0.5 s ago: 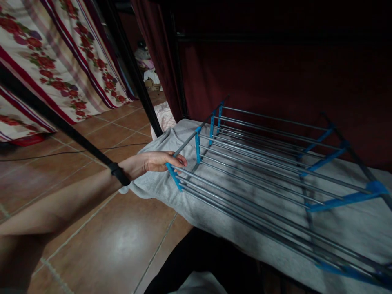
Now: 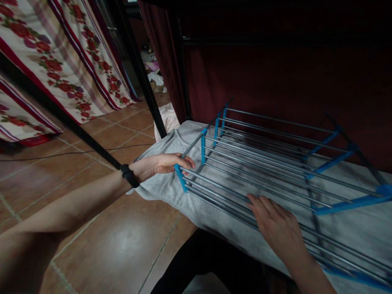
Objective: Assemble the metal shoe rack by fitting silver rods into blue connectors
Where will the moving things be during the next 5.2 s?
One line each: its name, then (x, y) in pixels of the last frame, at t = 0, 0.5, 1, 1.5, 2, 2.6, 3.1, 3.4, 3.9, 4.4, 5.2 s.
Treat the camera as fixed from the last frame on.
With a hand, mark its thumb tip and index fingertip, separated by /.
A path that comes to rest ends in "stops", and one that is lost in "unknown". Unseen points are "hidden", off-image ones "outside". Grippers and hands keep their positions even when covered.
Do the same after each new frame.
metal shoe rack with blue connectors: (262, 176) (262, 175) (262, 176) (262, 176) (263, 176) (258, 171) (256, 169) (258, 169) (261, 180) stops
right hand: (251, 208)/(248, 197) (252, 210)/(249, 198) (252, 209)/(249, 198) (252, 209)/(249, 197) (252, 210)/(249, 198) outside outside outside outside outside outside

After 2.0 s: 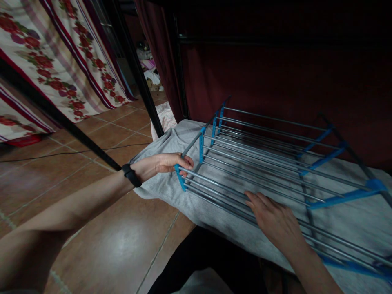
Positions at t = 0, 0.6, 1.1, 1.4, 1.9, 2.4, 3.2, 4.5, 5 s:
metal shoe rack with blue connectors: (258, 172) (255, 168) (252, 166) (254, 166) (257, 177) stops
right hand: (249, 205)/(246, 193) outside outside outside outside outside outside (258, 206)/(252, 196) (252, 206)/(253, 199)

